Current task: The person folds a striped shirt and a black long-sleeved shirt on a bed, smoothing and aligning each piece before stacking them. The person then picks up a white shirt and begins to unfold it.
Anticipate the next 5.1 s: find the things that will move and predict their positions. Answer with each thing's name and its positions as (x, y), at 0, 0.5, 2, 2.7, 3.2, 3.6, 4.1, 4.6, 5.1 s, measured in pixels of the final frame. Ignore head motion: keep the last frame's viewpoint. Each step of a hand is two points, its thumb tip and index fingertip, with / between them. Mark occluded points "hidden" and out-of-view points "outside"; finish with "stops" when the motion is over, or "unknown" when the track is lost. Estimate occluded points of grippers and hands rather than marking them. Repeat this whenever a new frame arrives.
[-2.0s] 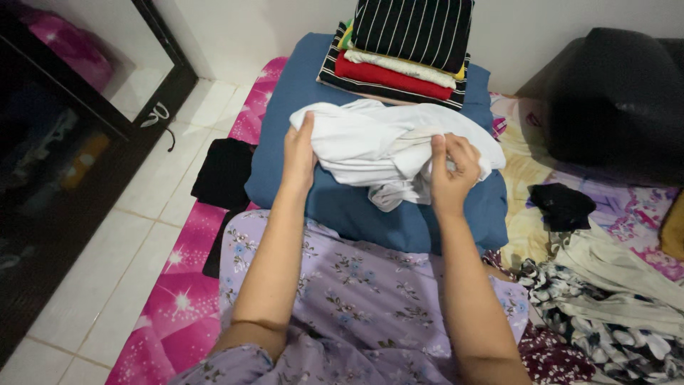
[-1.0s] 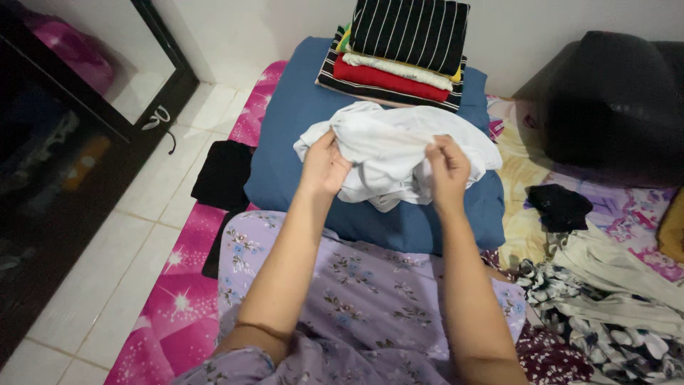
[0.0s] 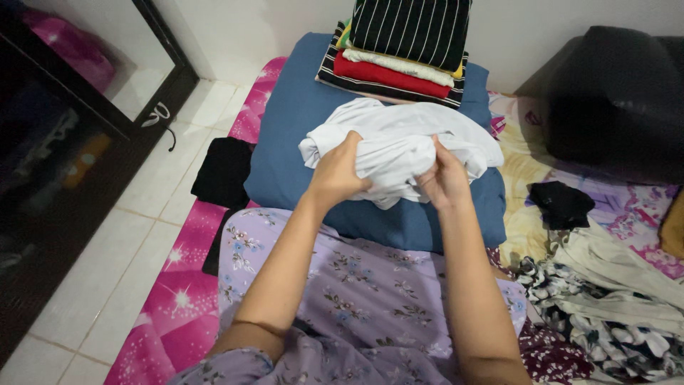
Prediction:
white shirt: (400, 148) (402, 144) (398, 153) (400, 155) (402, 153) (390, 147) (370, 142) (389, 156) (392, 158)
left hand: (372, 182)/(361, 143) (410, 179)/(402, 150) (384, 154)/(373, 132) (354, 133)/(342, 124) (338, 150)/(327, 141) (326, 121)/(332, 107) (277, 91)/(260, 72) (340, 161)/(330, 128) (351, 177)/(337, 168)
right hand: (438, 137)/(419, 136) (438, 137)/(422, 133) (409, 152)/(403, 170) (432, 143)/(425, 153) (458, 130)/(450, 139) (443, 138)/(439, 144) (451, 136)/(451, 124) (411, 190)/(417, 164) (431, 172)/(448, 132)

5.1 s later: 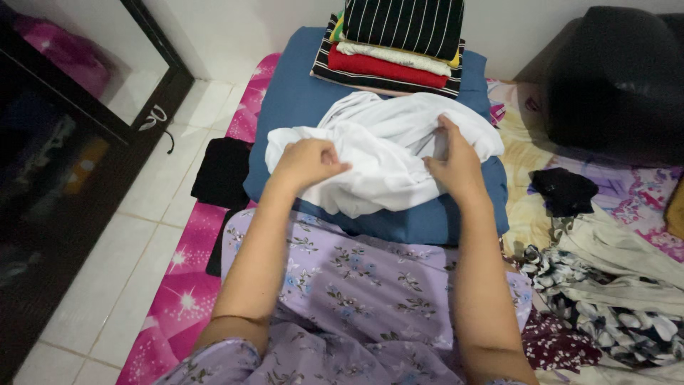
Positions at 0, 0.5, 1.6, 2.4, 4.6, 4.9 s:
white shirt: (387, 150) (389, 149) (381, 150) (399, 129) (422, 58) (435, 34)
left hand: (346, 170)/(332, 162) (370, 168)/(369, 158) (297, 166)/(294, 153) (244, 61)/(229, 58) outside outside
right hand: (427, 163)/(443, 121) (435, 157)/(444, 133) (430, 160)/(443, 160) (594, 68)/(563, 56) (618, 8)/(606, 3) (665, 43)/(653, 24)

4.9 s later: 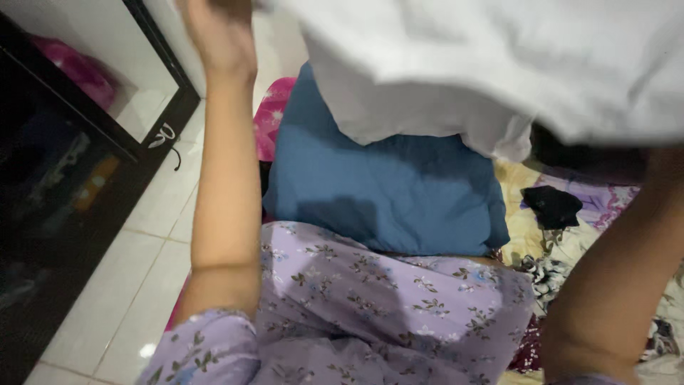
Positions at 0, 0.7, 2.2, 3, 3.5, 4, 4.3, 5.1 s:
white shirt: (460, 64) (403, 159) (406, 157) (405, 154) stops
left hand: (182, 3)/outside (311, 163)/(303, 124) (390, 203)/(381, 183) (330, 149)/(344, 145) (371, 158)/(369, 146) (371, 170)/(378, 162) (373, 176)/(373, 159) (379, 166)/(382, 171)
right hand: (656, 79)/(644, 63) (455, 202)/(465, 176) (420, 176)/(436, 153) (443, 164)/(454, 160) (444, 155)/(452, 161) (393, 182)/(405, 169) (396, 175)/(411, 166) (399, 175)/(404, 170)

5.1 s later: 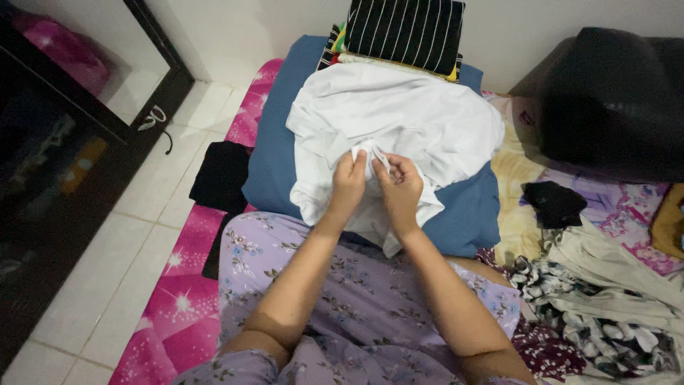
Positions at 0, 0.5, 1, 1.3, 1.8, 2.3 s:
white shirt: (391, 137) (390, 135) (389, 135) (385, 137) (376, 148) (356, 113)
left hand: (361, 152)/(366, 157) (374, 152)/(379, 147) (376, 149)/(376, 146) (375, 151)/(377, 148) (294, 105)/(301, 103) outside
right hand: (380, 161)/(386, 156) (380, 162)/(387, 155) (388, 158)/(394, 153) (377, 159)/(383, 150) (408, 171)/(410, 157) (332, 229)/(348, 188)

